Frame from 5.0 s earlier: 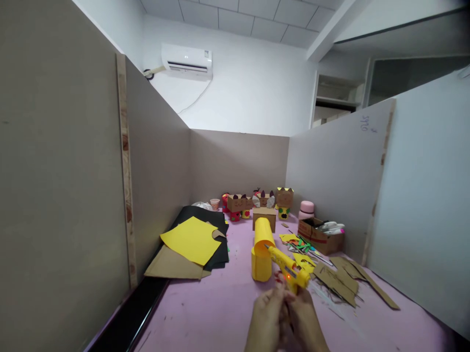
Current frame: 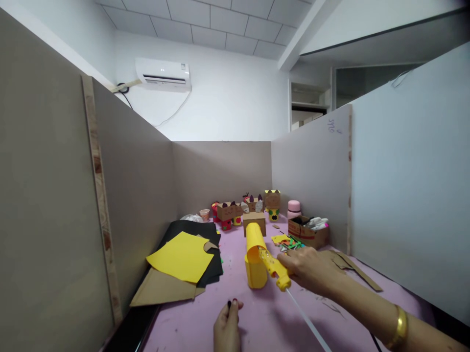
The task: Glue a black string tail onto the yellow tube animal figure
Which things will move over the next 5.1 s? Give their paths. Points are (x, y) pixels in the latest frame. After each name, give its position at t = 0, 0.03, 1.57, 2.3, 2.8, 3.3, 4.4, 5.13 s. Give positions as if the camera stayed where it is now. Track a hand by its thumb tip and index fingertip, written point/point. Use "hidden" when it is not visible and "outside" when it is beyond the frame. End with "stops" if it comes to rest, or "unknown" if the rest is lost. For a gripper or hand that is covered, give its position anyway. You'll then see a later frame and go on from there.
yellow hot glue gun: (275, 268) (275, 269) (292, 278) (271, 266) (297, 275) (339, 274) (352, 290) (352, 290)
bundle of black strings: (229, 304) (229, 304) (233, 301) (231, 303) (237, 297) (244, 290) (268, 271) (270, 271)
right hand: (290, 267)/(286, 268) (290, 267)/(286, 268) (302, 277)/(301, 275) (286, 268)/(283, 267) (310, 278)/(305, 272) (354, 283)/(341, 265) (267, 257)/(269, 267) (267, 258)/(271, 272)

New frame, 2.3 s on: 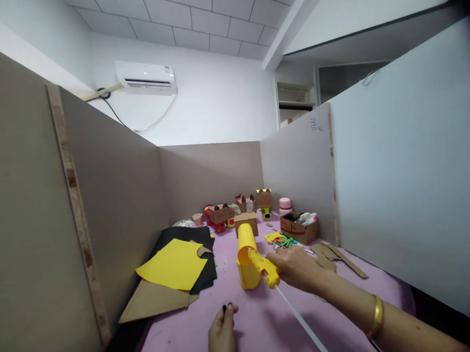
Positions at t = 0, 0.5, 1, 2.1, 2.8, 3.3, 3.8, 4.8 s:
yellow hot glue gun: (264, 267) (289, 273) (329, 267) (344, 282) stops
bundle of black strings: (224, 309) (230, 301) (236, 294) (258, 272) (261, 272) (258, 268) (253, 261) (253, 258)
left hand: (233, 301)/(236, 309) (226, 298)/(231, 304) (241, 295)/(240, 298) unknown
right hand: (276, 267)/(274, 267) (300, 275)/(295, 269) (343, 275)/(330, 258) (257, 259)/(259, 268) (257, 260)/(262, 273) (256, 253)/(261, 267) (261, 250)/(261, 252) (260, 249)/(256, 252)

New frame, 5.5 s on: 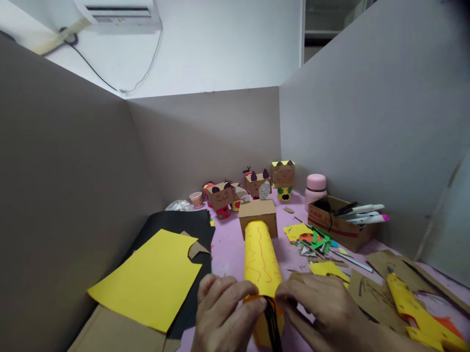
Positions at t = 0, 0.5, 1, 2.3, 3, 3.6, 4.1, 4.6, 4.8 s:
left hand: (253, 302)/(264, 307) (253, 300)/(264, 304) (253, 295)/(263, 293) (251, 299)/(258, 291) (253, 295)/(262, 287) (253, 298)/(262, 295) (250, 293)/(259, 284) stops
right hand: (287, 301)/(276, 305) (286, 301)/(277, 307) (287, 300)/(277, 306) (277, 296)/(263, 285) (276, 295)/(261, 283) (277, 297)/(263, 287) (276, 297)/(261, 286) stops

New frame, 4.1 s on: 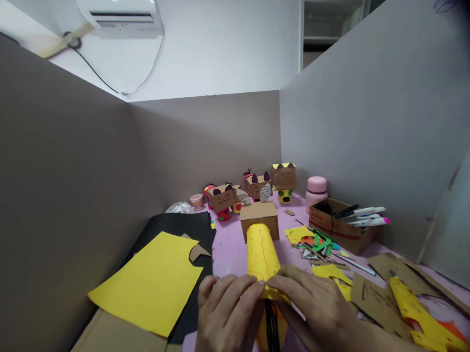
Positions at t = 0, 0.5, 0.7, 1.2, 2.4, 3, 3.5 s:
bundle of black strings: (272, 324) (271, 325) (271, 325) (273, 327) (273, 320) (273, 308) (272, 309)
left hand: (254, 296)/(263, 287) (256, 296)/(265, 291) (256, 296)/(265, 288) (256, 310)/(265, 302) (248, 307)/(265, 308) (247, 309)/(258, 300) (242, 314)/(242, 305)
right hand: (280, 301)/(266, 289) (279, 299)/(266, 288) (279, 299)/(265, 287) (279, 301)/(266, 292) (280, 306)/(263, 305) stops

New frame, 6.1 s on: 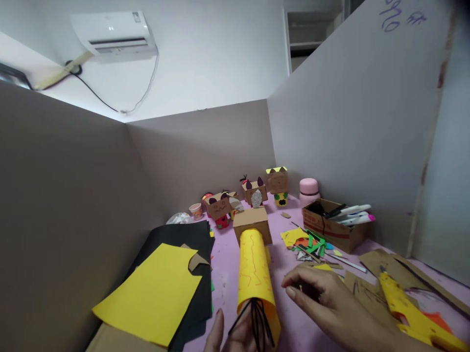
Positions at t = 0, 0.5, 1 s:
right hand: (289, 288)/(284, 297) (293, 279)/(286, 287) (289, 288)/(283, 295)

